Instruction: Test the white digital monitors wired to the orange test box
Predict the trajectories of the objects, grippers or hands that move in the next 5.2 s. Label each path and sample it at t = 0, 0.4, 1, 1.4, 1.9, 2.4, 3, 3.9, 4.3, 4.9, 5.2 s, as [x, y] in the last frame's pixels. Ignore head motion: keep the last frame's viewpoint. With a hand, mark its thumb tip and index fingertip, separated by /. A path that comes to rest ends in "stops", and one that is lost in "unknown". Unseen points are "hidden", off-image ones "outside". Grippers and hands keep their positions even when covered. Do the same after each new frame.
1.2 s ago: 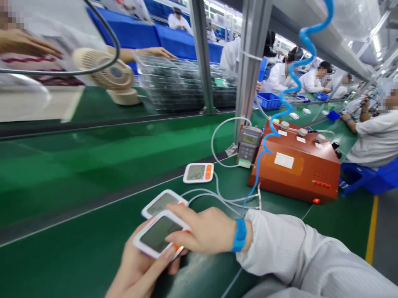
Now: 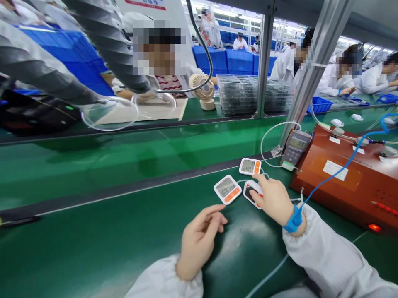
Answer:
white digital monitor with orange buttons: hidden outside outside [117, 231] [214, 225] [215, 220] [216, 222] [219, 218] [219, 217] [216, 218] [220, 213]
left hand: [220, 213]/[223, 208] [154, 204]/[158, 198] [32, 266]/outside [135, 224]/[118, 216] [216, 223]/[221, 198] [214, 220]/[221, 198] [217, 221]/[225, 199] [224, 220]/[229, 198] [225, 219]/[227, 198] [214, 205]/[220, 199] [234, 221]/[224, 190]
right hand: [253, 190]/[253, 178] [220, 275]/[219, 251] outside [233, 241]/[205, 231] [233, 217]/[232, 215] [233, 218]/[231, 224] [234, 220]/[233, 227] [233, 220]/[234, 229] [236, 219]/[235, 226] [228, 229]/[230, 197] [240, 211]/[236, 189]

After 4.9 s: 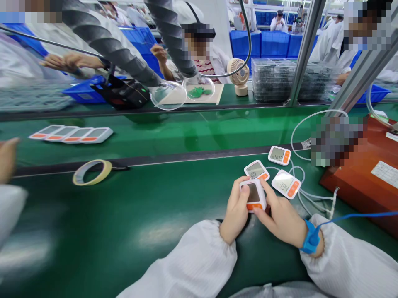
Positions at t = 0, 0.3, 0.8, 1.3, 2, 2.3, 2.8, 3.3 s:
white digital monitor with orange buttons: [252, 195] [259, 191] stops
left hand: [246, 184]/[250, 180] [264, 202]/[255, 172] [264, 199]/[255, 174] [263, 198]/[255, 174] [264, 202]/[256, 175] [265, 203]/[257, 174] [265, 202]/[256, 175] [261, 201]/[255, 175]
right hand: [256, 208]/[259, 180] [269, 194]/[266, 174] [266, 195]/[263, 173] stops

